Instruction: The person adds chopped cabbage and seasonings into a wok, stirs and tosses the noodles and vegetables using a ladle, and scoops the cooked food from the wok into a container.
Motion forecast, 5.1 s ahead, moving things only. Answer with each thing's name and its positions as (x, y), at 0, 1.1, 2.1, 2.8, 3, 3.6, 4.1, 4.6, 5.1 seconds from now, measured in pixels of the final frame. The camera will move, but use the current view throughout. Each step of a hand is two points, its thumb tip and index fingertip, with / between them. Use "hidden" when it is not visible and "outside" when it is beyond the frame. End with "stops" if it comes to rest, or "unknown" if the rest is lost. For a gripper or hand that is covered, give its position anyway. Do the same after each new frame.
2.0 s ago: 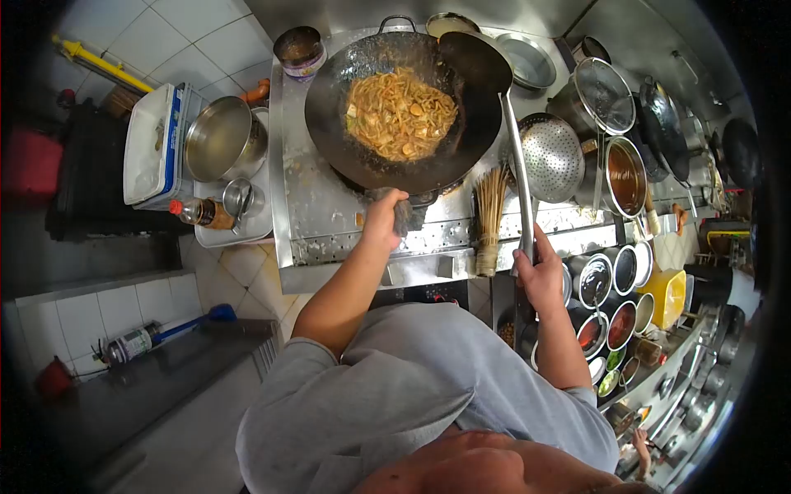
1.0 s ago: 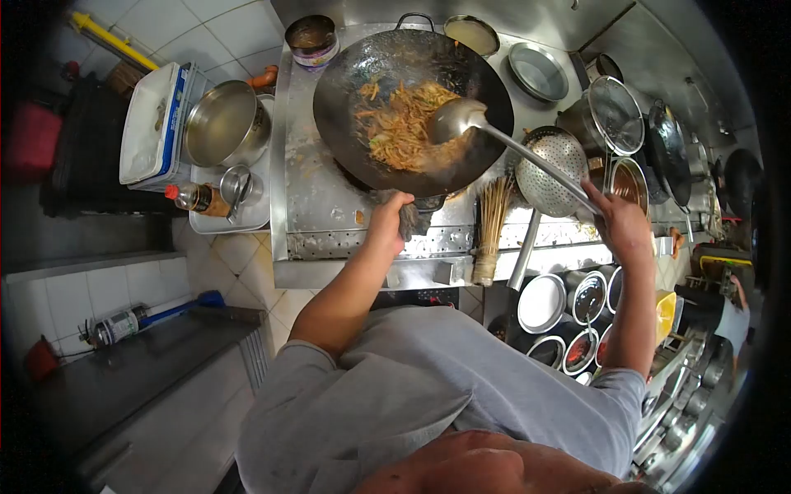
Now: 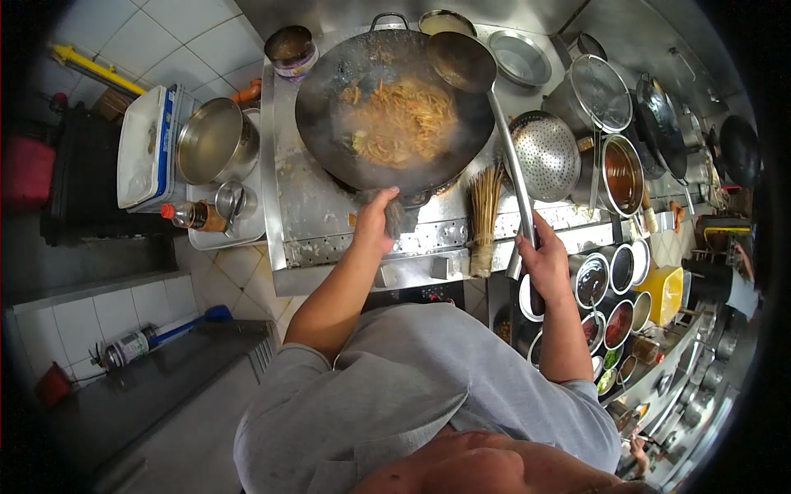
black wok: (394, 112) (387, 112) (394, 116) (390, 160) (396, 142) (398, 124) (400, 112) (392, 138) (397, 138)
long metal ladle: (502, 123) (475, 124) (480, 152) (478, 200) (461, 191) (492, 172) (500, 142) (447, 158) (454, 170)
gray cloth rag: (395, 217) (395, 217) (397, 221) (402, 279) (406, 247) (398, 220) (400, 218) (403, 262) (404, 265)
stir-fried noodles with cabbage: (400, 122) (390, 128) (397, 132) (386, 113) (396, 135) (396, 136) (401, 117) (389, 109) (393, 114)
left hand: (394, 189)/(400, 188) (394, 191)/(398, 189) (397, 202)/(398, 204) (400, 263)/(403, 265) (404, 233)/(405, 237) (397, 199)/(396, 202) (401, 191)/(401, 193) (404, 240)/(407, 242) (405, 246)/(407, 247)
right hand: (520, 240)/(531, 212) (513, 227)/(518, 194) (542, 253)/(542, 219) (547, 278)/(542, 240) (533, 261)/(524, 226) (511, 282)/(518, 270) (543, 250)/(547, 221) (509, 231)/(501, 193) (521, 245)/(512, 209)

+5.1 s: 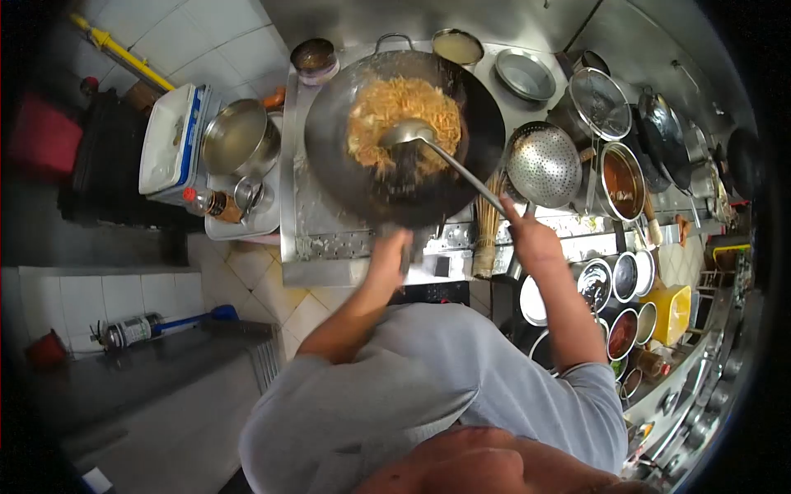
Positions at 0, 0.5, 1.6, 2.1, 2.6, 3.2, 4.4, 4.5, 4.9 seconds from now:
black wok: (404, 136) (410, 126) (407, 118) (404, 145) (406, 163) (367, 238) outside (490, 493) (491, 480)
long metal ladle: (455, 165) (487, 172) (510, 133) (505, 170) (468, 254) (375, 310) outside outside outside
gray cloth rag: (407, 253) (407, 215) (411, 209) (407, 246) (384, 262) (315, 333) (414, 486) (413, 486) (398, 482)
stir-fried noodles with cabbage: (403, 117) (406, 133) (402, 118) (400, 145) (406, 176) (358, 244) (496, 490) (496, 486) (502, 467)
left hand: (408, 234)/(410, 236) (410, 194)/(407, 197) (413, 189)/(411, 191) (408, 220)/(406, 221) (395, 264)/(395, 262) (322, 320)/(326, 320) (427, 487)/(429, 485) (428, 487)/(430, 484) (417, 481)/(416, 479)
right hand: (518, 237)/(508, 203) (518, 277)/(528, 257) (523, 255)/(531, 237) (519, 278)/(528, 247) (470, 281)/(464, 266) (369, 401)/(377, 363) outside outside outside

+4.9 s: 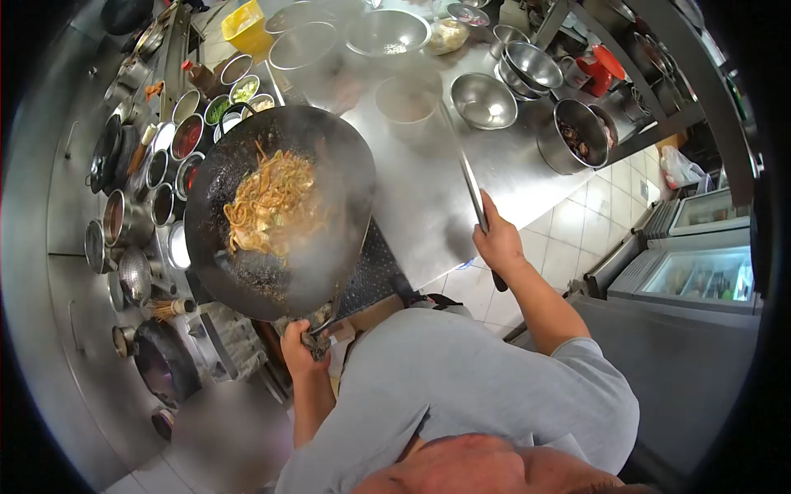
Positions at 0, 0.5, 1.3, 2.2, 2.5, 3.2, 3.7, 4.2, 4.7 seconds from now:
black wok: (281, 212) (268, 281) (265, 364) (270, 268) (278, 175) (292, 142) (252, 228) (257, 330) (256, 342)
long metal ladle: (462, 158) (460, 164) (286, 326) (353, 295) (462, 149) (468, 141) (470, 146) (424, 202) (268, 329)
gray cloth rag: (316, 342) (321, 379) (328, 417) (318, 372) (325, 286) (329, 262) (310, 351) (317, 412) (309, 412)
stir-fried noodles with cabbage: (274, 204) (260, 268) (258, 369) (263, 277) (282, 172) (289, 143) (252, 222) (257, 326) (258, 347)
left hand: (301, 321)/(306, 321) (305, 373)/(309, 374) (318, 415)/(320, 415) (308, 355)/(310, 352) (313, 264)/(312, 260) (318, 241)/(318, 240) (292, 336)/(293, 329) (303, 401)/(308, 402) (306, 406)/(308, 405)
right hand: (480, 229)/(484, 191) (492, 254)/(482, 215) (348, 354)/(325, 332) (442, 361)/(412, 323) (513, 239)/(489, 194) (498, 214)/(495, 175) (495, 225)/(498, 182) (470, 297)/(464, 252) (340, 337)/(306, 320)

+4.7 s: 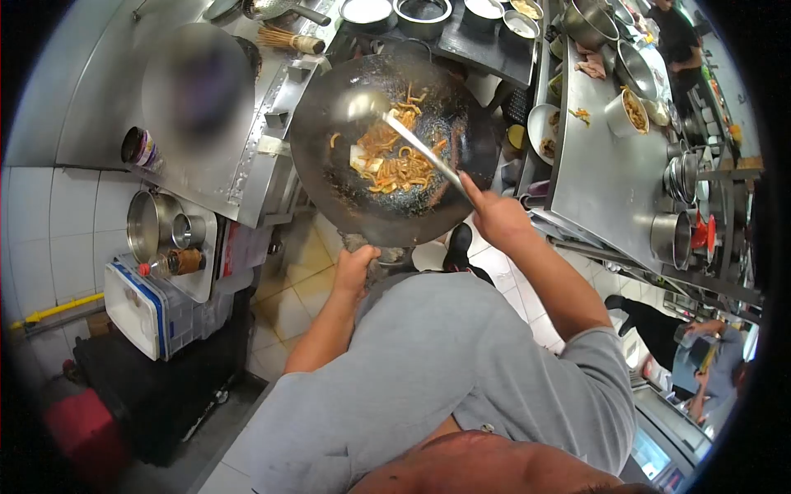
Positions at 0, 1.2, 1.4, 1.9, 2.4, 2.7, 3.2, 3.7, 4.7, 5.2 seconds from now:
black wok: (393, 148) (404, 148) (398, 163) (431, 150) (578, 63) (587, 57) (590, 62) (585, 56) (565, 93) (570, 94)
long metal ladle: (420, 148) (492, 140) (454, 215) (485, 222) (679, 169) (663, 170) (652, 169) (676, 147) (670, 108) (604, 102)
gray cloth rag: (371, 257) (387, 255) (383, 246) (391, 269) (537, 152) (557, 139) (561, 148) (577, 145) (548, 152) (549, 162)
stir-fried noodles with cabbage: (395, 153) (405, 162) (398, 181) (400, 156) (609, 66) (618, 112) (668, 80) stops
left hand: (374, 248)/(375, 249) (386, 247)/(387, 235) (385, 241)/(386, 236) (394, 250)/(396, 252) (542, 133)/(538, 128) (562, 119)/(559, 115) (566, 124)/(559, 124) (574, 119)/(573, 123) (550, 140)/(549, 142) (553, 145)/(550, 151)
right hand: (482, 212)/(471, 173) (523, 213)/(520, 179) (482, 255)/(471, 239) (524, 276)/(499, 258) (677, 241)/(667, 207) (656, 228)/(655, 202) (638, 230)/(653, 207) (670, 197)/(677, 178) (677, 144)/(672, 133) (637, 172)/(628, 143)

